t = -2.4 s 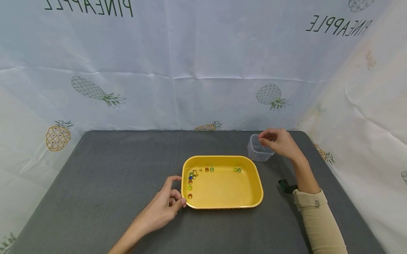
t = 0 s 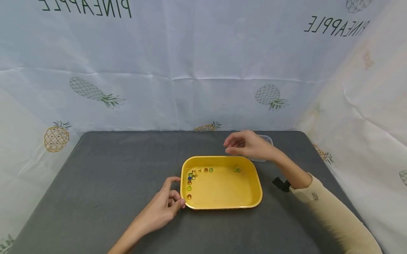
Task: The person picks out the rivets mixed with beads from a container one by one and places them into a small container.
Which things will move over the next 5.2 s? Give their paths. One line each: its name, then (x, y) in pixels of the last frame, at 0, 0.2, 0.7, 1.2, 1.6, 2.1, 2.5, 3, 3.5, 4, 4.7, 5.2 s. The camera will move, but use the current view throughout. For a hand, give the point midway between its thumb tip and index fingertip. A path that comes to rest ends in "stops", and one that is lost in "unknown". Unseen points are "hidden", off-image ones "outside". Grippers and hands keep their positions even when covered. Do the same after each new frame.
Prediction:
small metal rivet: (196, 176) (196, 176) (196, 176) (196, 176) (196, 176) (196, 176) (196, 177) (203, 179) (202, 182) (203, 183) (203, 185) (206, 177)
right hand: (226, 152) (219, 155) (206, 162) (198, 171) (196, 178) (198, 180) (200, 183) (204, 183) (203, 184) (204, 187) (204, 187) (207, 181)

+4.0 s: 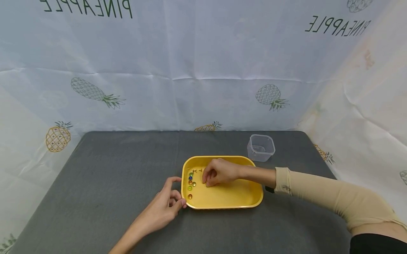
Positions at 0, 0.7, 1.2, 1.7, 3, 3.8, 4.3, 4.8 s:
small metal rivet: (204, 183) (204, 185) (207, 177) (207, 172) (226, 153) (247, 139) (254, 137) (259, 136)
right hand: (205, 187) (205, 187) (208, 180) (208, 175) (227, 158) (248, 143) (254, 141) (259, 140)

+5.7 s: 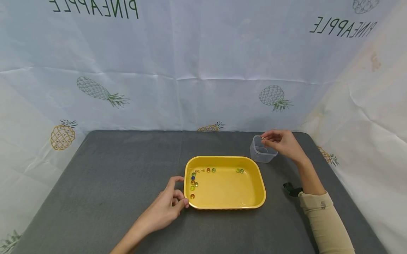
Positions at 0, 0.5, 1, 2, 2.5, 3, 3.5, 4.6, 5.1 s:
right hand: (264, 141) (264, 142) (264, 142) (258, 141) (249, 143) (237, 148) (224, 157) (207, 171) (205, 174)

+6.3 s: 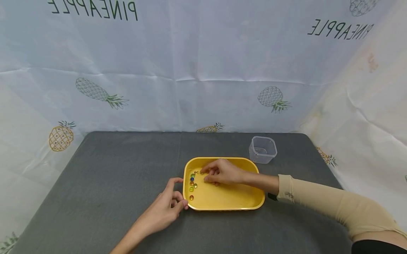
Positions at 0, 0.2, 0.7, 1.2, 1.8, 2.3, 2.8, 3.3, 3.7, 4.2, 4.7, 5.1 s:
small metal rivet: (202, 173) (203, 176) (205, 176) (207, 176) (209, 179) (209, 181) (211, 173) (217, 165) (227, 153) (247, 138) (257, 134) (264, 133)
right hand: (202, 180) (202, 181) (204, 181) (206, 181) (209, 183) (211, 183) (211, 177) (218, 169) (229, 155) (248, 141) (259, 137) (266, 135)

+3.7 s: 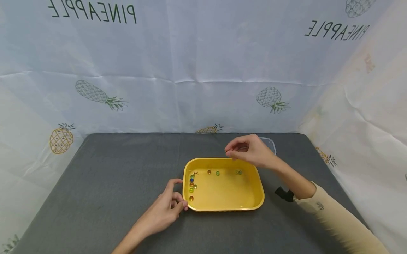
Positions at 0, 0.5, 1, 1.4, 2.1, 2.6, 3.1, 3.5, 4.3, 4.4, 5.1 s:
small metal rivet: (226, 153) (245, 139) (255, 134) (262, 133) (266, 137) (265, 138) (263, 140) hidden hidden hidden hidden
right hand: (228, 156) (247, 141) (258, 137) (265, 136) (267, 138) (267, 140) (265, 143) stops

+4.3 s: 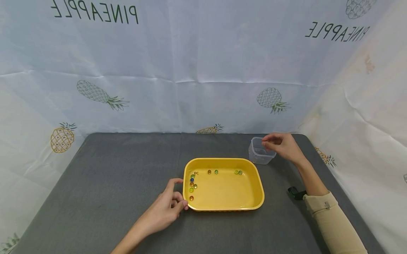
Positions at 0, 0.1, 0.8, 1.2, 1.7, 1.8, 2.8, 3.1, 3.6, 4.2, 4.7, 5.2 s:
small metal rivet: (196, 173) (196, 173) (196, 173) (196, 173) (196, 173) (196, 173) (196, 173) (196, 173) (196, 173) (197, 174) (199, 178) (200, 185)
right hand: (265, 144) (265, 144) (264, 143) (258, 143) (240, 148) (237, 150) (201, 166) (200, 172) (199, 176) (199, 178) (201, 182) (202, 188)

